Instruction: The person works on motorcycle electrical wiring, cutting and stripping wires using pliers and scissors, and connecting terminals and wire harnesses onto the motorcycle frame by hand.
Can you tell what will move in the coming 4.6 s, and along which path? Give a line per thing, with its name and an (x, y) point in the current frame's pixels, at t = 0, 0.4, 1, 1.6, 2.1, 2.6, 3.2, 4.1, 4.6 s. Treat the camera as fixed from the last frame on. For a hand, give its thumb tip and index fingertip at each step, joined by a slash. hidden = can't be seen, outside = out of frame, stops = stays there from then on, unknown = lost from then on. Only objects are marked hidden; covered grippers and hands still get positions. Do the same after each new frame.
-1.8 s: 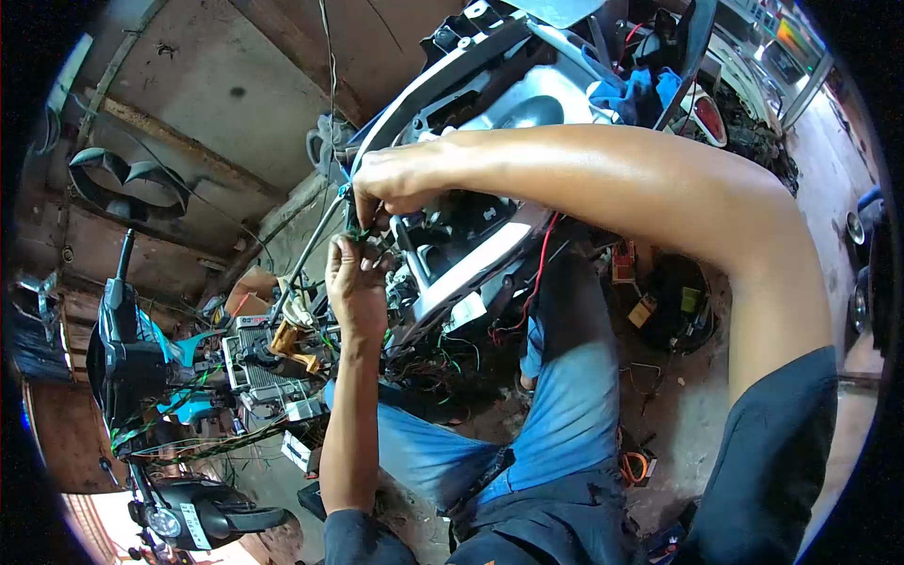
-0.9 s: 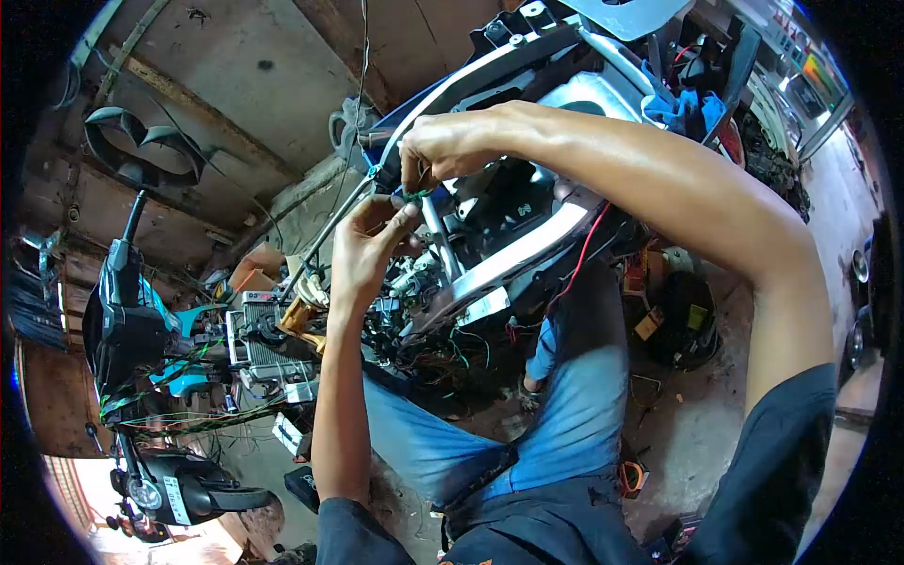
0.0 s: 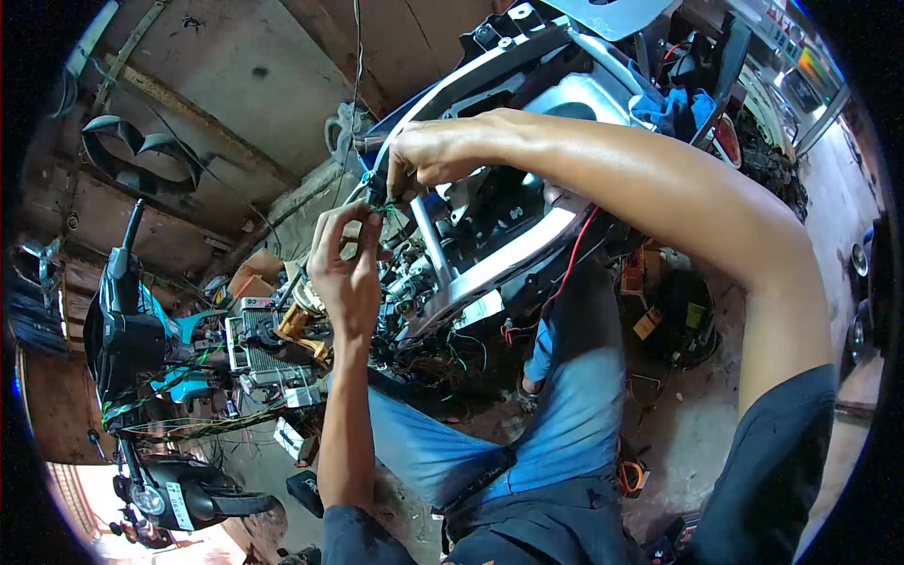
small bundle of green wire: (381, 209) (367, 202) (363, 206) (376, 190) (377, 197) (377, 204) (380, 195) (370, 188) (369, 179)
left hand: (373, 216)/(368, 208) (352, 207)/(348, 202) (348, 214)/(338, 209) (379, 209)/(364, 192) (389, 206)/(367, 201) (391, 211)/(369, 209) (398, 206)/(379, 208) (383, 192)/(375, 187) (348, 172)/(355, 178)
right hand: (415, 188)/(393, 202) (402, 203)/(390, 189) (401, 194)/(388, 198) (396, 196)/(387, 196) (398, 201)/(388, 194) (395, 209)/(380, 201) (399, 204)/(385, 196) (393, 198)/(388, 187) (394, 167)/(371, 175)

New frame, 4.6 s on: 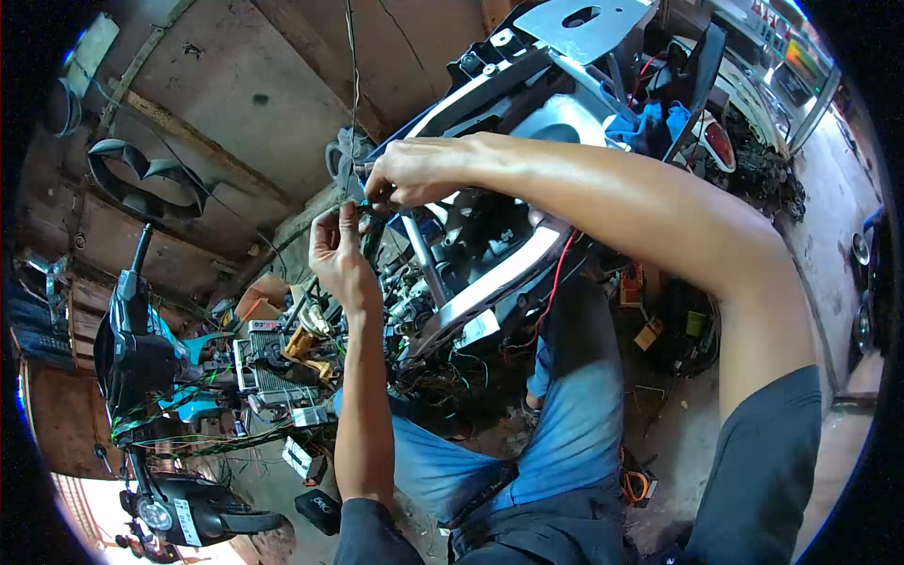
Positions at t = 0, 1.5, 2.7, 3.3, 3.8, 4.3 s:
small bundle of green wire: (364, 209) (399, 113) (416, 123) (406, 118) (389, 112) (393, 119)
left hand: (345, 204)/(352, 209) (392, 134)/(397, 137) (415, 134)/(409, 124) (397, 140)/(398, 125) (387, 142)/(386, 122) (395, 146)/(393, 130)
right hand: (388, 197)/(367, 204) (376, 88)/(365, 68) (420, 110)/(412, 104) (377, 89)/(371, 59) (664, 440)/(667, 432) (641, 484)/(646, 472)

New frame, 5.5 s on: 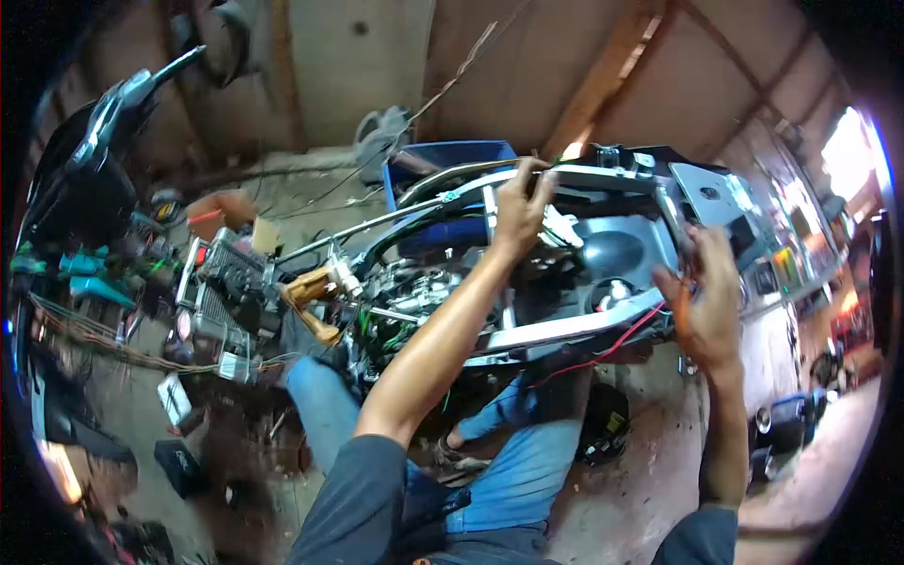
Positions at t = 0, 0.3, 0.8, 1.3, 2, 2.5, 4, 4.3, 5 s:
orange-handled scissors: (684, 287) (614, 209) (607, 200) (599, 202) (591, 201) (594, 205) (592, 208) (592, 206) (606, 178)
small bundle of green wire: (544, 158) (554, 155) (545, 154) (557, 156) (564, 163) (566, 165) (568, 164) (566, 161) (558, 179)
left hand: (555, 174)/(550, 172) (549, 169)/(540, 173) (533, 170)/(540, 173) (545, 170)/(547, 172) (556, 178)/(557, 178) (556, 178)/(556, 186) (550, 180)/(555, 188) stops
right hand: (653, 268)/(683, 232) (596, 224)/(627, 209) (587, 212)/(613, 206) (580, 216)/(606, 203) (569, 211)/(596, 201) (568, 209)/(603, 216) (570, 208)/(599, 215) (574, 206)/(596, 212) (576, 182)/(602, 190)

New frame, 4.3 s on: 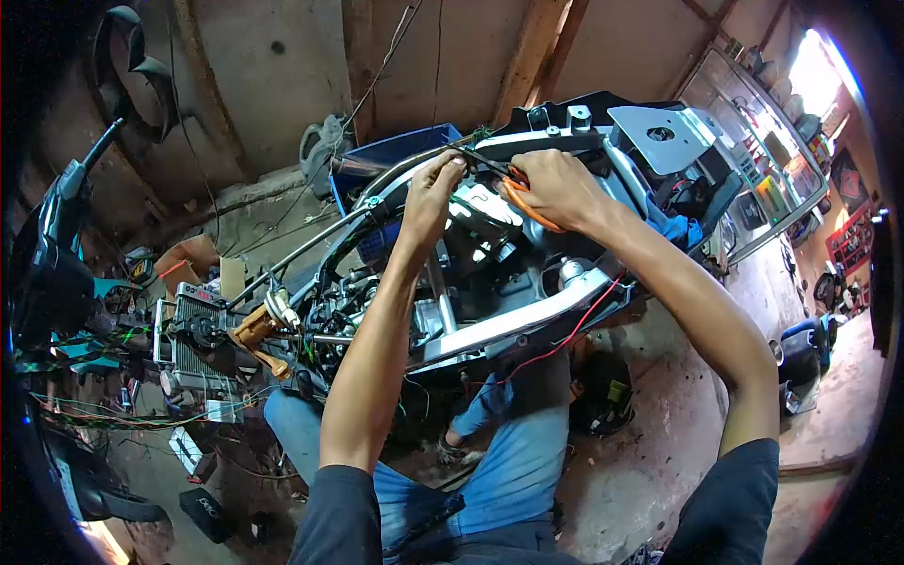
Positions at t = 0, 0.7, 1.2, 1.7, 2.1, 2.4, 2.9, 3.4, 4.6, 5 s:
orange-handled scissors: (511, 181) (515, 146) (754, 183) (567, 533) hidden hidden hidden hidden (554, 510) (554, 510)
small bundle of green wire: (479, 136) (472, 159) hidden hidden hidden hidden hidden hidden hidden hidden
black wrapped wire harness: (346, 240) (346, 240) (346, 240) (346, 240) (346, 240) (346, 240) (346, 240) (346, 240) (335, 251) (336, 257)
white and black electrical module: (487, 222) (487, 222) (487, 222) (487, 222) (487, 222) (487, 222) (487, 222) (487, 222) (461, 235) (468, 228)
left hand: (463, 164)/(474, 168) (459, 159)/(473, 158) (460, 161)/(471, 170) (507, 200)/(505, 177) (474, 239)/(447, 175) (343, 318)/(342, 285) (360, 408)/(368, 392) (382, 381)/(392, 361) (351, 242)/(359, 246) (351, 232)/(367, 236)
right hand: (497, 184)/(528, 183) (490, 157)/(528, 158) (769, 137)/(706, 157) (630, 447)/(637, 431) (635, 456)/(644, 442) (575, 507)/(583, 495) (561, 518)/(565, 501) (564, 499)/(570, 491) (443, 233)/(452, 212) (448, 229)/(460, 217)

